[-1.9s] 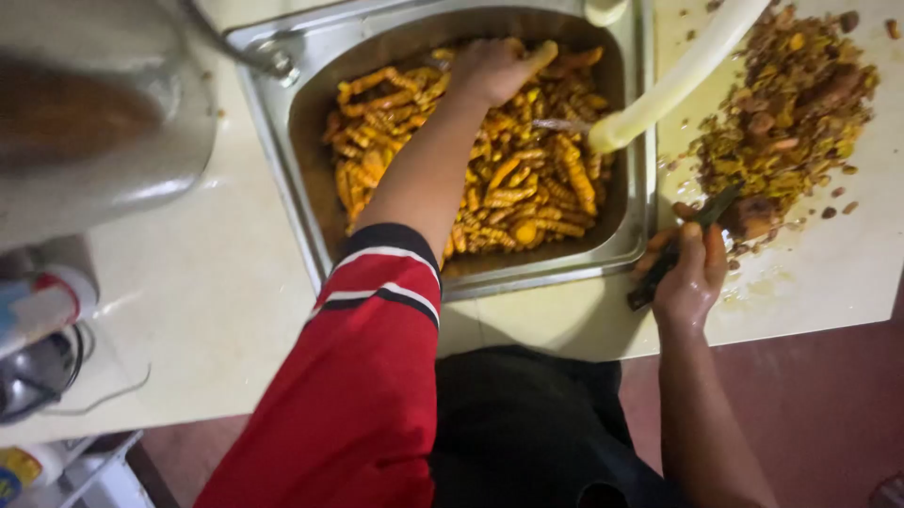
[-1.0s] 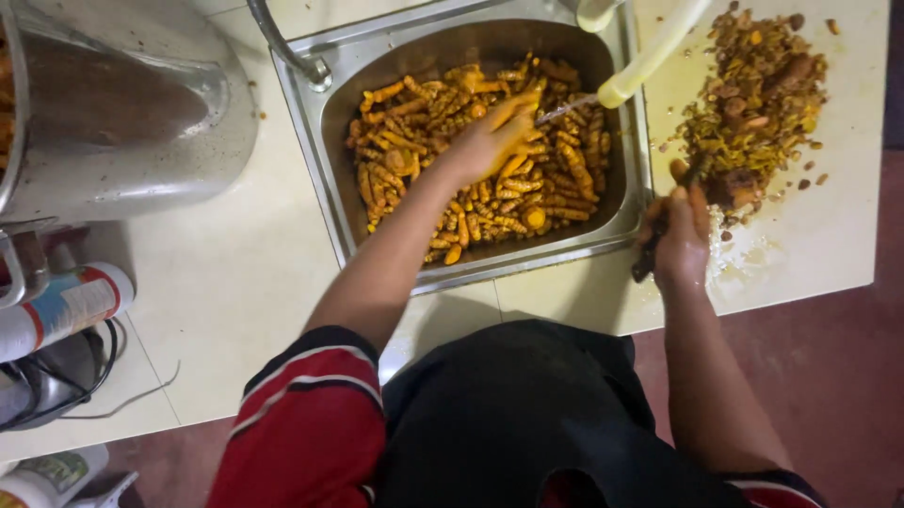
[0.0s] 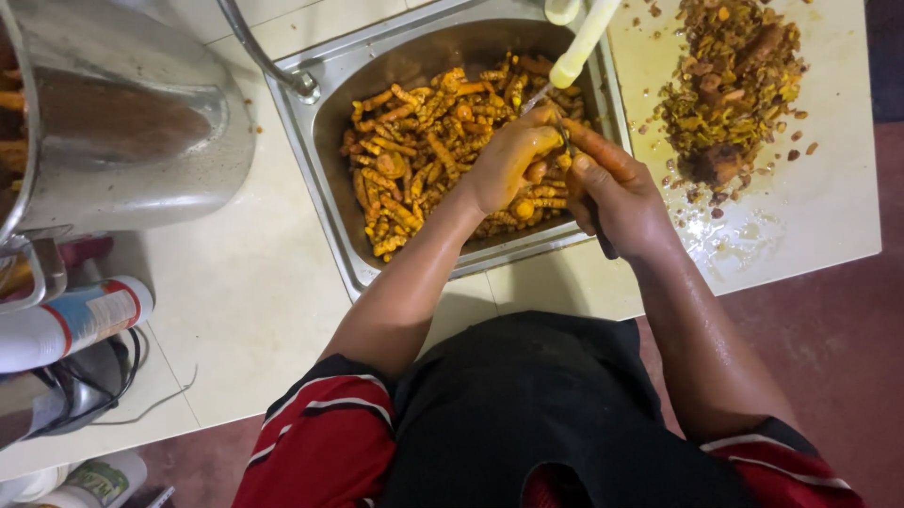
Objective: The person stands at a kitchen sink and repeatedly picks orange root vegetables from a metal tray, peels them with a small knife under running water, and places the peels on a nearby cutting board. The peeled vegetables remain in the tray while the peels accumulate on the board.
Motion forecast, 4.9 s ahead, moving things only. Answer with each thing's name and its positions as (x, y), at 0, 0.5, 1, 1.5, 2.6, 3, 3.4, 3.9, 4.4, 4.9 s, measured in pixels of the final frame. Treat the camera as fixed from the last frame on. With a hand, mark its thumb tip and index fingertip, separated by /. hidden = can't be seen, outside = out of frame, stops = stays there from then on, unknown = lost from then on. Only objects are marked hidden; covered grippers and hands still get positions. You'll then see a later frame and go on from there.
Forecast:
small black-handled knife: (579, 176) (695, 142) (618, 120) (533, 161) (668, 171) (560, 160) (566, 160) (678, 198) (588, 198) (581, 205)
orange turmeric root: (547, 134) (548, 111) (535, 116) (514, 123) (549, 109) (542, 109) (557, 116) hidden hidden hidden
left hand: (555, 134)/(564, 136) (555, 61)/(572, 73) (545, 63)/(566, 48) (497, 85)/(504, 100) (541, 58)/(561, 57) (526, 64)/(548, 62) (553, 97)/(570, 99) (438, 130)/(413, 143) (471, 123)/(464, 103) (493, 157)/(476, 126)
right hand: (580, 162)/(565, 128) (704, 121)/(738, 83) (622, 130)/(606, 108) (539, 177)/(544, 126) (676, 122)/(733, 74) (563, 170)/(564, 126) (566, 150)/(570, 135) (697, 136)/(736, 92) (589, 177)/(586, 154) (580, 178)/(573, 163)

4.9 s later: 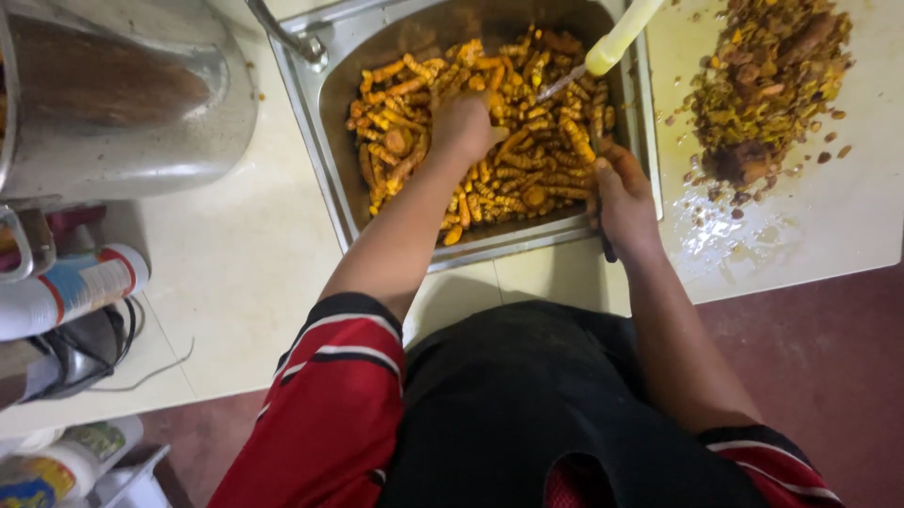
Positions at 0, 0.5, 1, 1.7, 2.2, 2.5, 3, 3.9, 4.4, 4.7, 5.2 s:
small black-handled knife: (599, 190) (603, 128) (585, 126) (675, 128) (594, 119) (618, 122) (633, 117) (666, 140) (647, 160) (644, 184) (647, 190)
orange turmeric root: (490, 104) (570, 77) (567, 86) (574, 85) (581, 83) (586, 84) (568, 86) (578, 95) (581, 72) hidden hidden
left hand: (507, 132)/(491, 97) (576, 79)/(600, 79) (567, 100)/(569, 104) (580, 83)/(590, 57) (578, 109)/(594, 79) (586, 104)/(591, 64) (567, 68)/(573, 70) (579, 84)/(590, 66) (598, 67)/(609, 22) (494, 73)/(510, 56) (495, 117)/(526, 97)
right hand: (601, 162)/(594, 145) (607, 131)/(621, 74) (589, 139)/(583, 97) (681, 106)/(703, 51) (597, 137)/(599, 85) (626, 108)/(626, 69) (629, 124)/(642, 70) (664, 108)/(711, 65) (656, 143)/(657, 118) (651, 154)/(646, 144) (658, 151)/(645, 141)

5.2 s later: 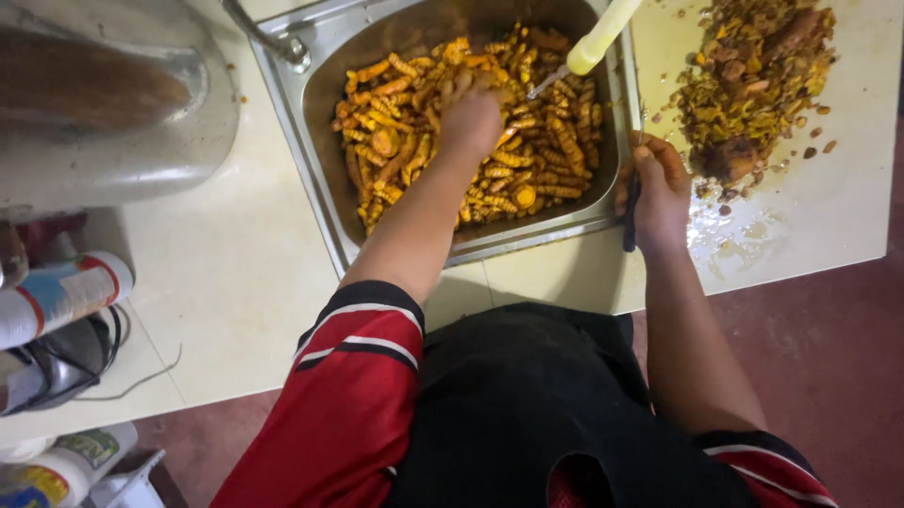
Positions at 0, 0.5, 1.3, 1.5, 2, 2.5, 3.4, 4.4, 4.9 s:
small black-handled knife: (633, 190) (631, 188) (570, 125) (625, 154) (605, 120) (557, 116) (645, 145) (643, 182) (646, 182)
orange turmeric root: (492, 87) (550, 97) (544, 98) (556, 88) (539, 94) (533, 111) (518, 114) hidden hidden
left hand: (482, 118)/(512, 98) (546, 74)/(571, 75) (542, 97)/(569, 101) (554, 82)/(579, 91) (537, 73)/(551, 78) (534, 97)/(546, 104) (524, 122)/(527, 127) (495, 46)/(463, 39) (499, 121)/(490, 133)
right hand: (643, 152)/(630, 141) (641, 153)/(638, 130) (570, 143)/(568, 102) (628, 121)/(643, 74) (609, 128)/(623, 77) (558, 133)/(565, 90) (650, 139)/(654, 111) (665, 126)/(651, 110) (668, 126)/(649, 113)

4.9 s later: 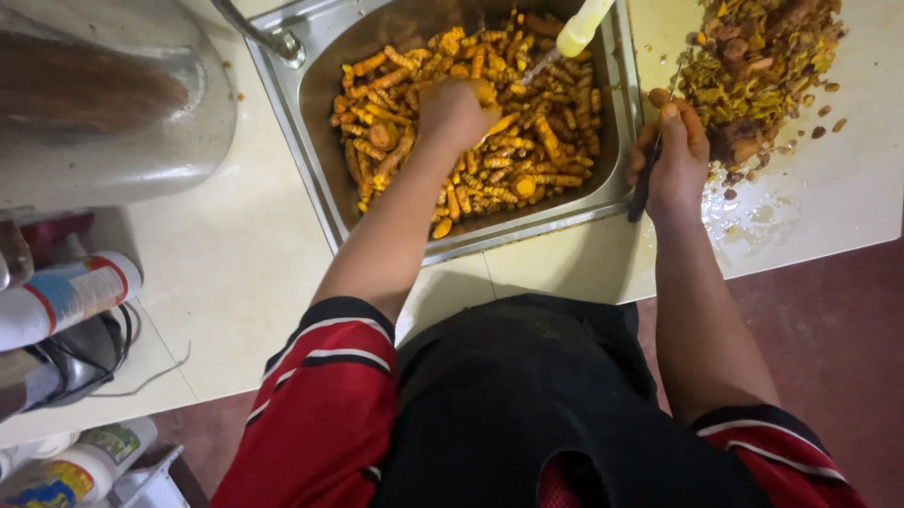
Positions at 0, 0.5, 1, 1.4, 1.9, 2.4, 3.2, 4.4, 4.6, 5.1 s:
small black-handled knife: (648, 167) (648, 164) (644, 163) (648, 163) (647, 167) (647, 166) (593, 113) (581, 103) (541, 107) (555, 102)
orange turmeric root: hidden hidden hidden hidden hidden (448, 102) (565, 74) (539, 83) (534, 75) (535, 85)
left hand: (497, 109)/(489, 123) (493, 118)/(496, 109) (538, 85)/(530, 111) (603, 83)/(593, 102) (599, 37)/(555, 29) (425, 135)/(467, 128) (562, 68)/(589, 60) (532, 41)/(534, 42) (530, 51)/(527, 42) (524, 58)/(527, 72)
right hand: (669, 108)/(650, 95) (668, 111)/(648, 102) (666, 106)/(646, 98) (672, 109)/(656, 101) (675, 112)/(660, 121) (674, 110)/(652, 112) (596, 129)/(608, 78) (585, 111)/(609, 52) (545, 124)/(560, 60) (554, 110)/(551, 68)

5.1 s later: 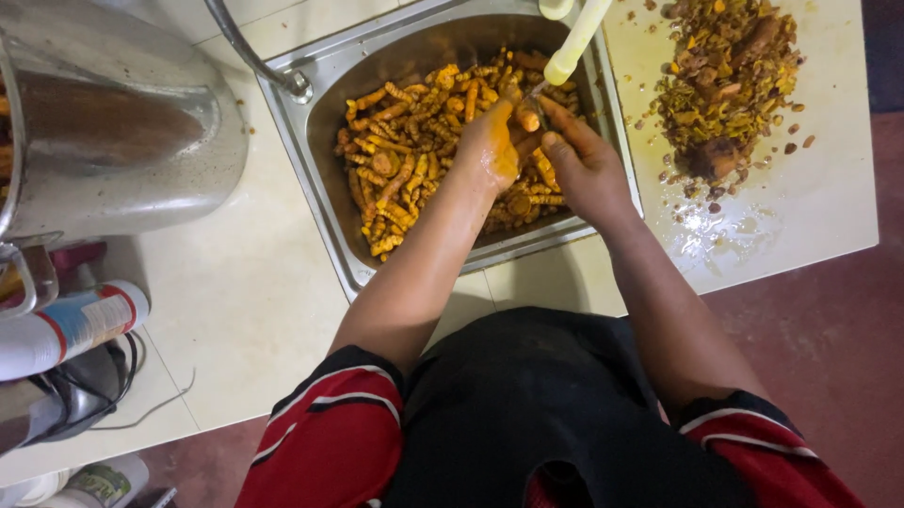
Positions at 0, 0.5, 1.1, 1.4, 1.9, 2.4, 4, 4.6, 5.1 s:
small black-handled knife: (547, 130) (616, 136) (550, 129) (651, 151) (641, 174) (643, 177) (659, 137) (664, 133) (656, 130)
left hand: (516, 92)/(520, 104) (528, 82)/(531, 100) (541, 86)/(554, 104) (518, 82)/(529, 107) (524, 230)/(526, 189) (424, 169)/(409, 145) (533, 66)/(524, 73) (518, 112)/(483, 89) (526, 147)/(525, 135)
right hand: (546, 137)/(541, 99) (614, 114)/(641, 63) (552, 133)/(553, 112) (660, 94)/(665, 71) (654, 127)/(647, 111) (660, 132)/(651, 118) (644, 144)/(636, 123) (643, 145)/(641, 125) (637, 139)/(630, 130)

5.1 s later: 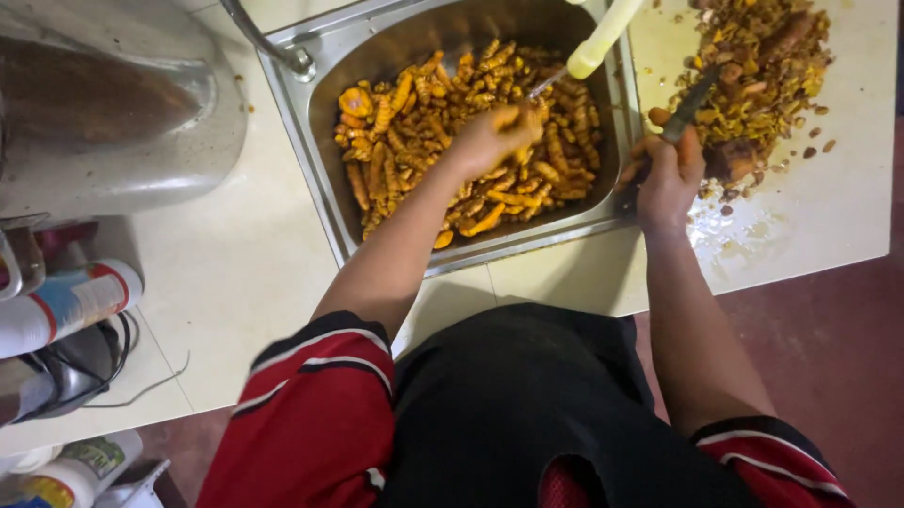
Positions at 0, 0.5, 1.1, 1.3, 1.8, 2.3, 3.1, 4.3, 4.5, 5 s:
small black-handled knife: (674, 130) (671, 128) (559, 133) (547, 137) (547, 144) (537, 156) (560, 178) (531, 153) (530, 153) (590, 155)
long knobbly turmeric root: (525, 127) (559, 97) (549, 86) (548, 82) (534, 79) (538, 93) (533, 125) (518, 115) (521, 116) (524, 121)
left hand: (537, 140)/(536, 127) (572, 45)/(591, 61) (555, 59)/(578, 45) (543, 59)/(565, 53) (517, 61)/(541, 36) (527, 70)/(562, 63) (527, 83)/(554, 103) (503, 73)/(531, 82) (502, 78)/(527, 80) (506, 88)/(524, 81)
right hand: (653, 138)/(646, 128) (652, 139)/(649, 114) (564, 153)/(569, 93) (553, 154)/(557, 103) (554, 157)/(548, 106) (544, 170)/(542, 116) (571, 156)/(564, 119) (539, 178)/(540, 130) (536, 178)/(540, 134) (597, 138)/(607, 100)

